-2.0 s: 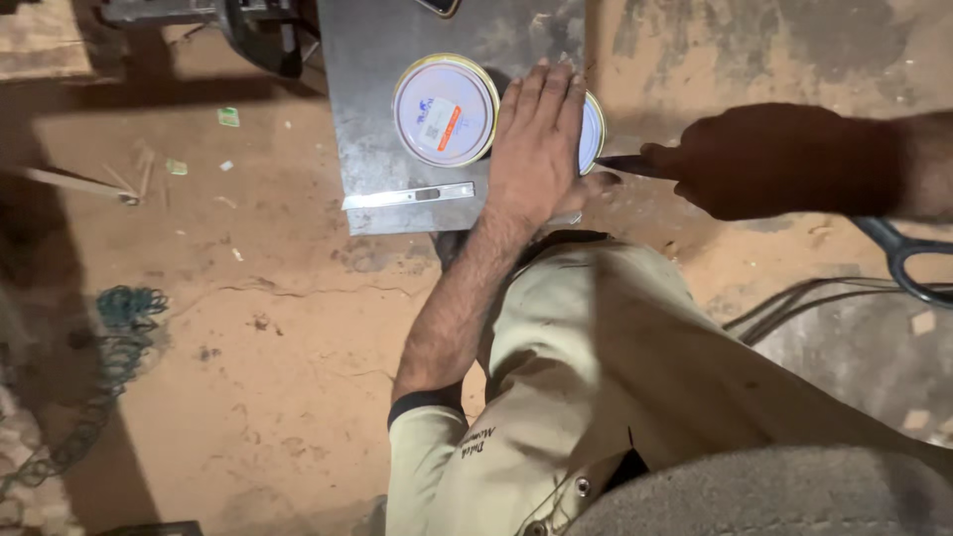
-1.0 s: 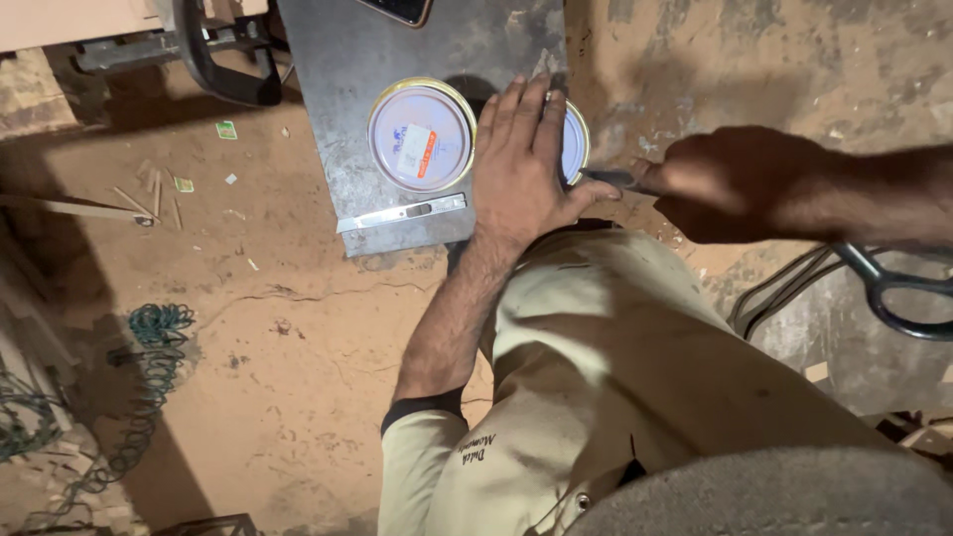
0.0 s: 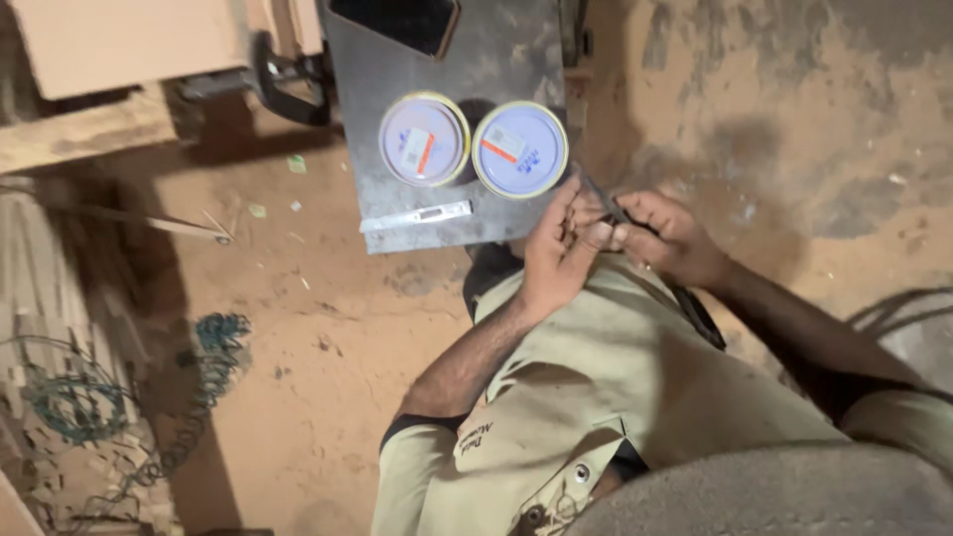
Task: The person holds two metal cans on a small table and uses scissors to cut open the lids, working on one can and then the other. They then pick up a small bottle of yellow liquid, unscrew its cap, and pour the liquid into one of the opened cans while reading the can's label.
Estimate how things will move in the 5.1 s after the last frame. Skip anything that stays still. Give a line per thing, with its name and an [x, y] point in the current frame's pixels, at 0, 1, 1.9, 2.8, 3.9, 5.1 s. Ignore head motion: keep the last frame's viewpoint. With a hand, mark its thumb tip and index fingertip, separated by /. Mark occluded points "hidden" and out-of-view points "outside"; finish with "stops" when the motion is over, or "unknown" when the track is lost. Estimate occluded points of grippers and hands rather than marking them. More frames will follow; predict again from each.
large black-handled scissors: [643, 238] [618, 238] [661, 254] [650, 271] [684, 288] [715, 202]
left hand: [605, 234]/[584, 194] [618, 230]/[587, 241] [659, 255]/[637, 249] [631, 240]/[619, 229] [524, 223]/[526, 130] [523, 229]/[524, 134]
right hand: [619, 233]/[601, 212] [616, 245]/[615, 236] [677, 259]/[670, 269] [652, 262]/[622, 224] [634, 257]/[646, 266] [621, 216]/[659, 223]

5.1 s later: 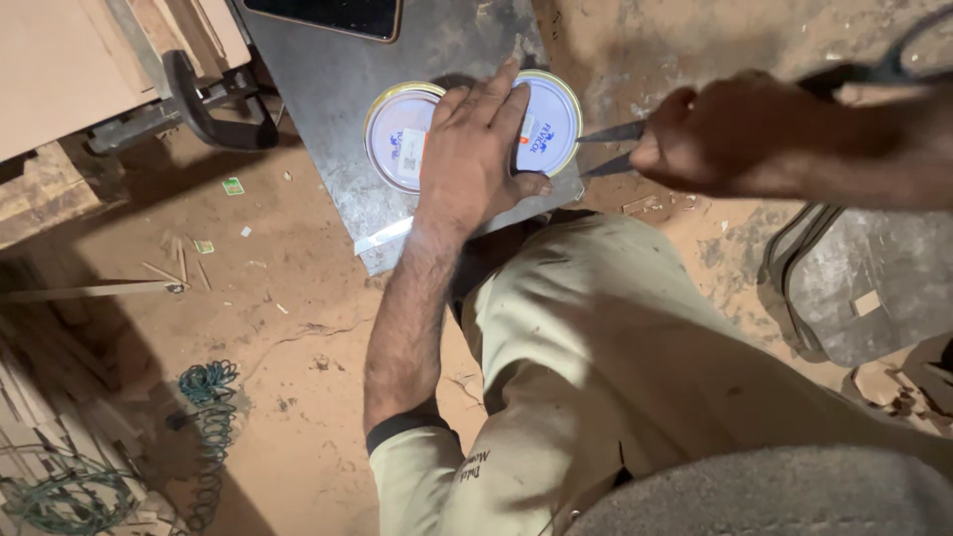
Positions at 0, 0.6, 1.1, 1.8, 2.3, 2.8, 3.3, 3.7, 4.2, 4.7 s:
large black-handled scissors: [759, 116] [724, 167] [758, 120] [730, 163] [722, 178] [742, 161] [740, 139] [718, 171] [701, 186] [761, 71]
left hand: [541, 196]/[522, 88] [522, 204]/[502, 60] [527, 190]/[534, 53] [517, 194]/[535, 47] [522, 197]/[544, 43] [534, 191]/[540, 37] [529, 187]/[534, 33] [520, 189]/[525, 36] [522, 189]/[492, 55] [546, 173]/[530, 68]
right hand: [653, 156]/[694, 154] [657, 166]/[658, 142] [722, 126]/[698, 114] [659, 165]/[679, 149] [667, 169]/[672, 154] [659, 159]/[694, 152] [667, 167]/[671, 134] [649, 162]/[658, 146] [653, 180]/[647, 171] [682, 100]/[684, 90]

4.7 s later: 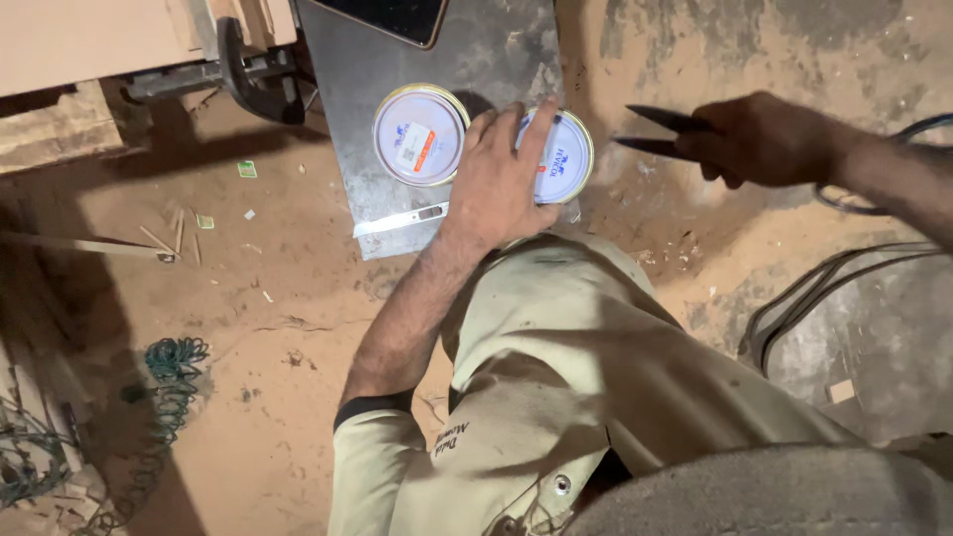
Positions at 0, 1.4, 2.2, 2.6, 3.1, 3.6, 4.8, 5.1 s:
large black-handled scissors: [759, 141] [785, 123] [713, 120] [719, 127] [730, 130] [732, 144] [699, 114] [682, 129]
metal can with pale blue lid: [545, 155] [567, 170] [552, 171] [553, 169] [556, 162] stops
left hand: [548, 200]/[547, 97] [608, 219]/[562, 109] [599, 221]/[538, 116] [603, 222]/[539, 119] [606, 250]/[546, 127] [581, 258]/[528, 137] [587, 253]/[503, 118] [586, 236]/[506, 116]
right hand: [684, 155]/[687, 148] [676, 151]/[720, 147] [645, 148]/[690, 158] [651, 150]/[678, 159] [677, 163]/[691, 166] [673, 171]/[709, 173] [641, 155]/[665, 162] [619, 151]/[639, 167]

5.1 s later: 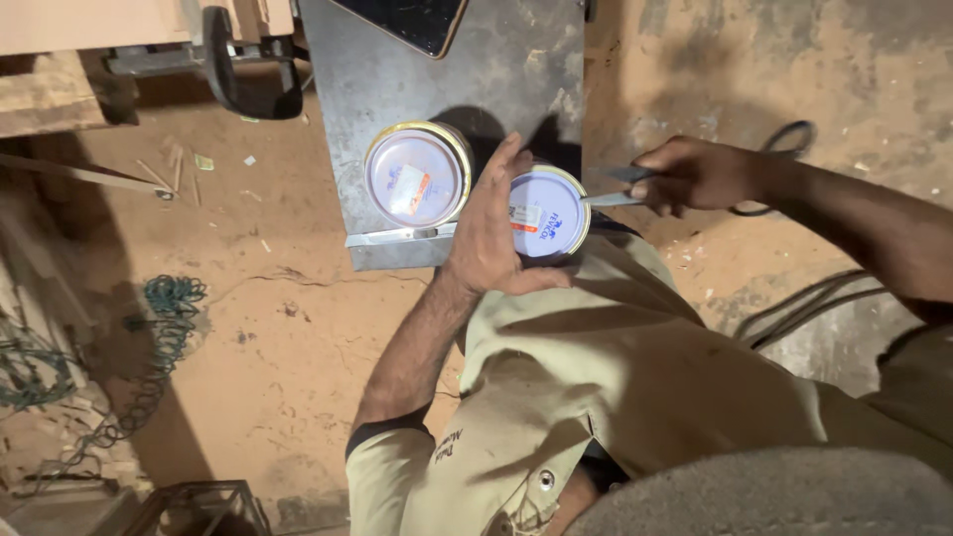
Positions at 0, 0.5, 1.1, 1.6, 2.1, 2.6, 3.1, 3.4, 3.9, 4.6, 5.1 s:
large black-handled scissors: [692, 179] [747, 136] [719, 56] [676, 64] [666, 129] [674, 203] [774, 146] [779, 117] [772, 85] [723, 50] [722, 58]
metal can with pale blue lid: [542, 211] [548, 208] [562, 212] [560, 218] [537, 210] [526, 212] [563, 183] [555, 176] [570, 175] [577, 187] [573, 192]
left hand: [571, 284]/[500, 165] [584, 266]/[500, 172] [597, 268]/[518, 173] [587, 266]/[513, 181] [561, 271]/[498, 168] [531, 266]/[527, 169] [585, 240]/[592, 138] [611, 195]/[531, 129] [615, 214]/[548, 133] [630, 225]/[556, 139] [632, 230]/[538, 153]
right hand: [623, 191]/[642, 208] [654, 159]/[700, 160] [668, 128]/[696, 106] [626, 140]/[664, 119] [596, 153]/[624, 168] [623, 189]/[625, 212] [700, 159]/[711, 163] [697, 149]/[724, 130] [683, 118]/[722, 106] [675, 109]/[725, 101] [672, 120]/[713, 97]

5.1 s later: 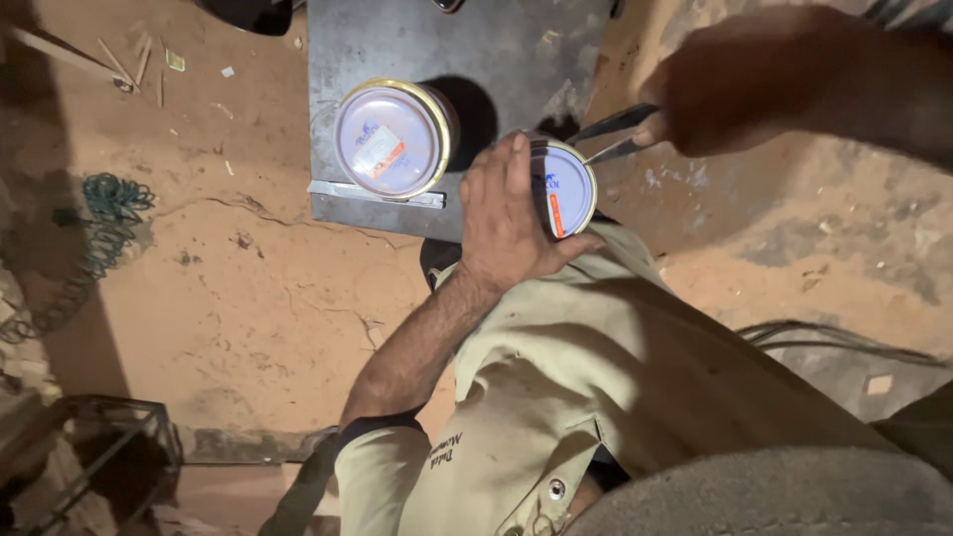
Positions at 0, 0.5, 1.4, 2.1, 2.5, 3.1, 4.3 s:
large black-handled scissors: [722, 89] [709, 66] [696, 193] [754, 121] [761, 109] [751, 75] [667, 162]
metal can with pale blue lid: [548, 189] [544, 190] [548, 168] [539, 153] [558, 155] [554, 159] [545, 161]
left hand: [597, 241]/[520, 140] [603, 234]/[549, 143] [540, 219]/[584, 139] [572, 198]/[544, 93] [600, 190]/[545, 100] [602, 197]/[561, 113] [587, 199]/[558, 111]
right hand: [660, 140]/[705, 127] [631, 125]/[667, 125] [660, 156]/[670, 189] [670, 136]/[691, 121] [699, 131]/[719, 130] [666, 112]/[730, 124] [610, 160]/[625, 183]

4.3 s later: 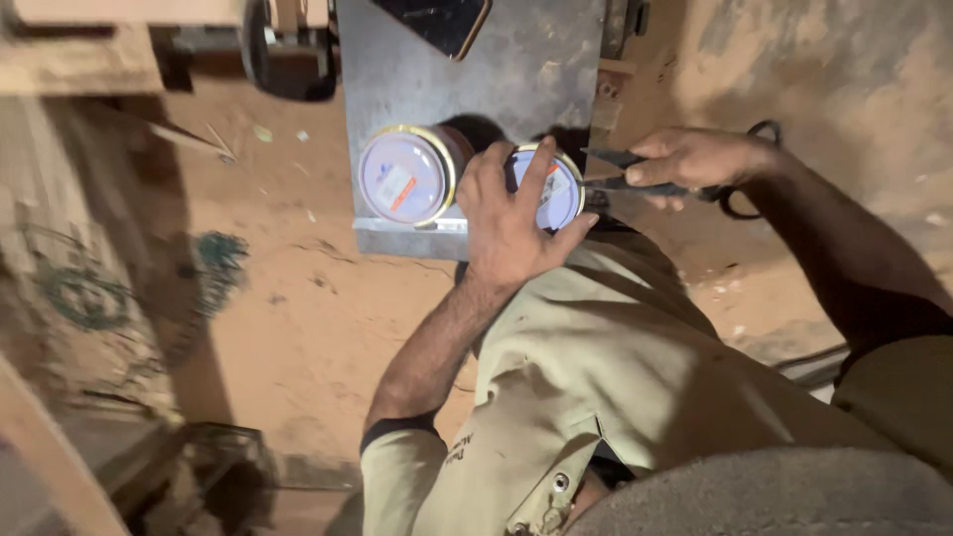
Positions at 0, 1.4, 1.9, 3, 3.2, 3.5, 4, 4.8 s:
large black-handled scissors: [677, 174] [659, 216] [698, 188] [693, 183] [688, 188] [629, 183] [171, 119] outside
metal can with pale blue lid: [538, 188] [518, 186] [520, 177] [531, 167] [520, 177] stops
left hand: [590, 218]/[547, 141] [564, 216]/[523, 141] [551, 214]/[505, 171] [567, 201]/[520, 157] [570, 234]/[509, 184] [597, 283]/[592, 216] [226, 132]/[232, 131] outside
right hand: [617, 179]/[639, 199] [632, 167]/[626, 197] [606, 188]/[641, 174] [631, 189]/[652, 183] [644, 171]/[642, 161] [723, 130]/[661, 142] [558, 170]/[559, 149] [588, 256]/[599, 250]

